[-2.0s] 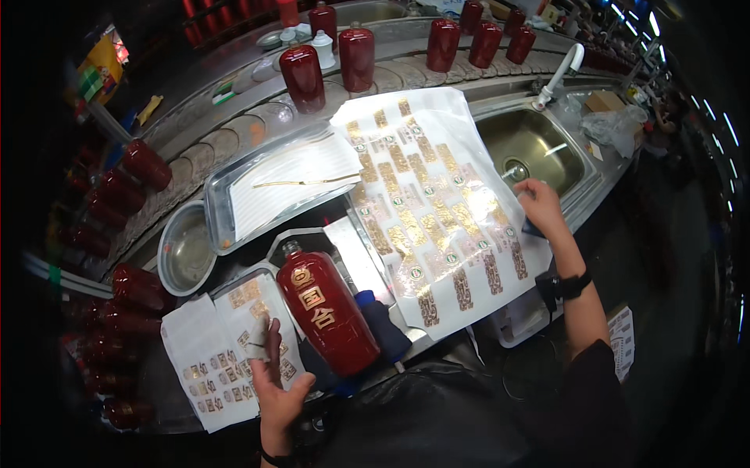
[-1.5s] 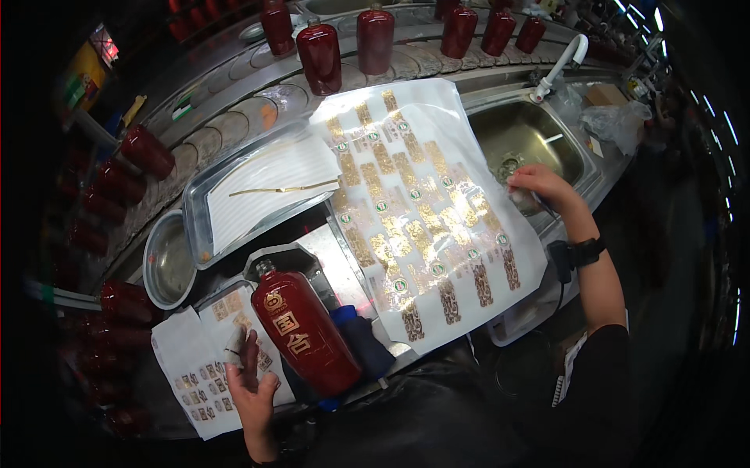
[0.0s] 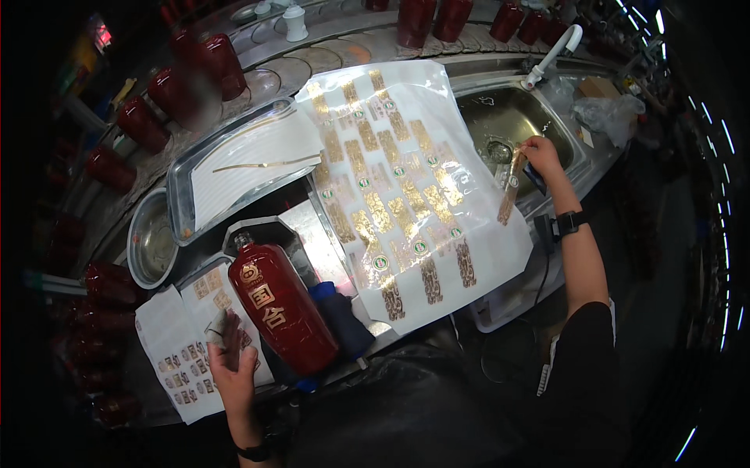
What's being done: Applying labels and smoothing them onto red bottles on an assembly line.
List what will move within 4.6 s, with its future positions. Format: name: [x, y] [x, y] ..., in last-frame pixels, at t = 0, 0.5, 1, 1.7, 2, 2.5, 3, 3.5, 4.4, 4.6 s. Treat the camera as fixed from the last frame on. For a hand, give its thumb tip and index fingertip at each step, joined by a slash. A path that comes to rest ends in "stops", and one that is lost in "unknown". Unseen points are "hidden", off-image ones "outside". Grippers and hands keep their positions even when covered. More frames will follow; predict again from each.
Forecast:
long gold label strip with green emblem: [511, 187] [509, 148] [398, 190] [289, 363] [291, 345] [298, 326] stops
blue scraper card: [533, 178] [526, 160] [475, 218] [425, 285] [411, 303] [389, 328] hidden hidden hidden hidden
left hand: [251, 350]/[224, 316] [221, 348]/[197, 318] [325, 276]/[267, 181] [234, 373]/[193, 325] [249, 361]/[223, 329] [256, 341]/[235, 312] [283, 342]/[239, 292] [281, 337]/[245, 291] [291, 347]/[246, 293] [282, 339]/[248, 292]
right hand: [521, 147]/[523, 147] [517, 132]/[520, 131] [432, 149]/[434, 137] [354, 339]/[354, 335] [350, 311]/[350, 307] [339, 291]/[343, 286] [316, 339]/[319, 279] [321, 314]/[317, 279] stops

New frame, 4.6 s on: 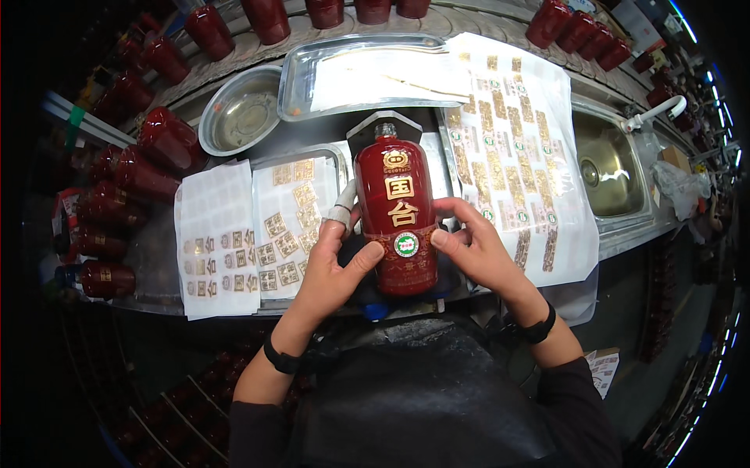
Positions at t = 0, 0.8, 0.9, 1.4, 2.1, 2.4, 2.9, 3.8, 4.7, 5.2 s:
left hand: [382, 249]/[353, 191] [392, 248]/[357, 190] [391, 248]/[357, 190] [396, 246]/[363, 190] [394, 240]/[363, 187] [382, 245]/[354, 191] [391, 256]/[355, 193] [396, 247]/[363, 195] [399, 239]/[367, 193] [391, 253]/[352, 187]
right hand: [431, 237]/[432, 209] [425, 243]/[431, 211] [424, 243]/[431, 212] [420, 246]/[430, 211] [420, 235]/[430, 212] [433, 247]/[436, 212] [429, 252]/[436, 211] [430, 241]/[431, 213] [418, 231]/[427, 216] [432, 247]/[443, 217]

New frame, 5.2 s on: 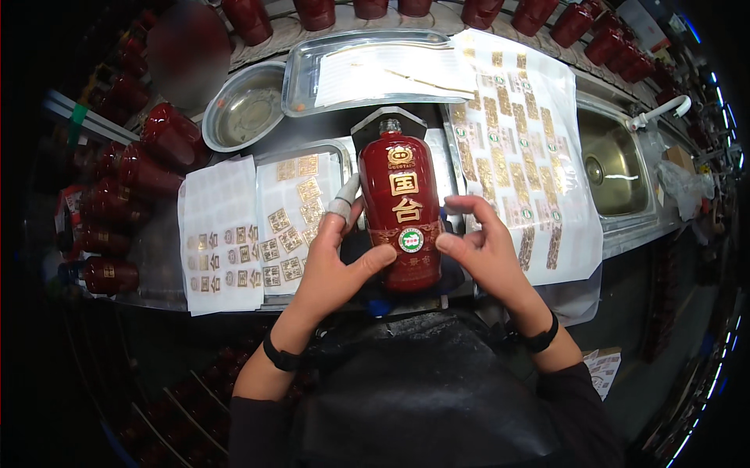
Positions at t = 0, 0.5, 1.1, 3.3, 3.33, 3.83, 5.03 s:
long gold label strip with green emblem: [410, 240] [414, 237] [414, 239] [400, 243] [400, 244] [389, 231] [405, 244]
blue scraper card: hidden hidden [452, 250] [453, 248] [449, 251] [453, 333] [465, 240]
left hand: [395, 248]/[355, 182] [399, 269]/[357, 185] [410, 271]/[358, 187] [405, 294]/[363, 201] [408, 296]/[366, 202] [412, 301]/[364, 204] [388, 246]/[365, 199]
right hand: [436, 243]/[447, 213] [435, 258]/[448, 223] [449, 250]/[457, 216] [465, 223]/[471, 214] [460, 226]/[466, 217] [439, 321]/[407, 295] [465, 234]/[476, 216]

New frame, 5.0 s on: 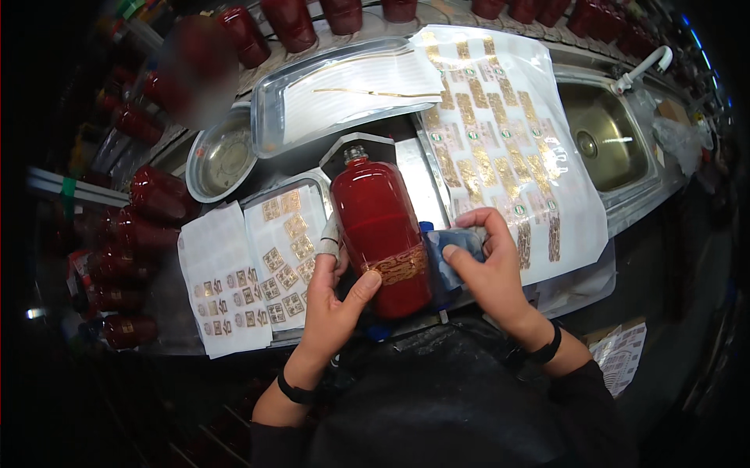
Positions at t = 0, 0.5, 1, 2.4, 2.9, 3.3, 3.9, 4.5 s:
blue scraper card: [455, 254] [434, 279] [409, 255] [429, 275] [456, 246] [475, 276] hidden hidden
left hand: [377, 274]/[350, 228] [380, 276]/[356, 230] [381, 275]/[354, 228] [393, 320]/[377, 272] [431, 299]/[396, 225] [387, 299]/[337, 226] [378, 270]/[344, 220] [393, 278]/[354, 230]
right hand: [454, 248]/[463, 227] [425, 286]/[418, 270] [406, 258]/[404, 236] [426, 291]/[419, 284] [453, 233]/[462, 220] [459, 231]/[452, 240] [422, 256]/[429, 242] [418, 263]/[428, 243]

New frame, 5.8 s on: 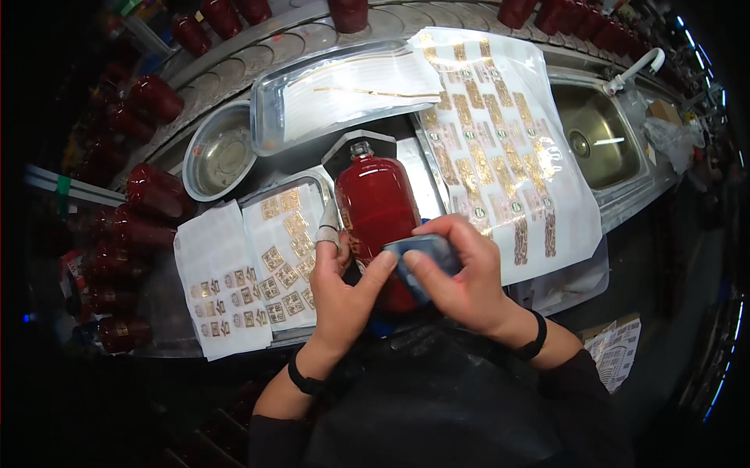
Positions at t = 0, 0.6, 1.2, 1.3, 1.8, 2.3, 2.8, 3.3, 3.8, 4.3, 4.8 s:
long gold label strip with green emblem: [369, 268] [401, 263] [394, 262] [404, 264] [387, 264] [394, 263] [406, 258] [413, 256] [419, 254] stops
blue scraper card: [422, 262] [456, 241] [437, 281] [451, 245] [411, 306] [426, 278] [450, 258] [446, 273] [483, 255] [475, 264] [486, 263]
left hand: [383, 255]/[351, 219] [383, 256]/[354, 224] [392, 299]/[370, 240] [402, 304]/[387, 247] [393, 303]/[350, 246] [397, 301]/[359, 237] [397, 294]/[364, 228] [417, 301]/[392, 227] [251, 289]/[240, 270] [270, 278]/[250, 264] [257, 259]/[238, 243]
right hand: [425, 250]/[434, 235] [452, 228]/[458, 217] [445, 280]/[444, 266] [446, 268]/[445, 249] [437, 303]/[419, 293] [436, 291]/[426, 279] [433, 270]/[436, 251] [434, 289]/[438, 277] [481, 251]/[491, 236] [472, 259]/[484, 244] [482, 260]/[492, 243]

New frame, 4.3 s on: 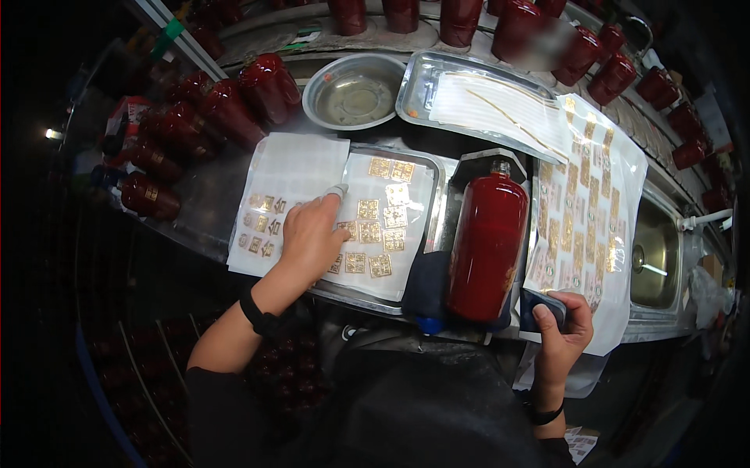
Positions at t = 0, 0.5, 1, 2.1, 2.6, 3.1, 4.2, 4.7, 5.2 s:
left hand: [345, 227]/[334, 204] [339, 203]/[327, 178] [384, 223]/[402, 191] [469, 231]/[465, 193] [488, 226]/[468, 186] [488, 242]/[467, 191] [488, 238]/[469, 193] [470, 226]/[461, 190] [485, 234]/[467, 191]
right hand: [541, 306]/[554, 299] [545, 311]/[558, 302] [557, 289]/[556, 279] [524, 247]/[528, 227] [510, 227]/[522, 222] [508, 247]/[523, 225] [507, 244]/[522, 225] [526, 240]/[526, 222] [506, 244]/[524, 224]

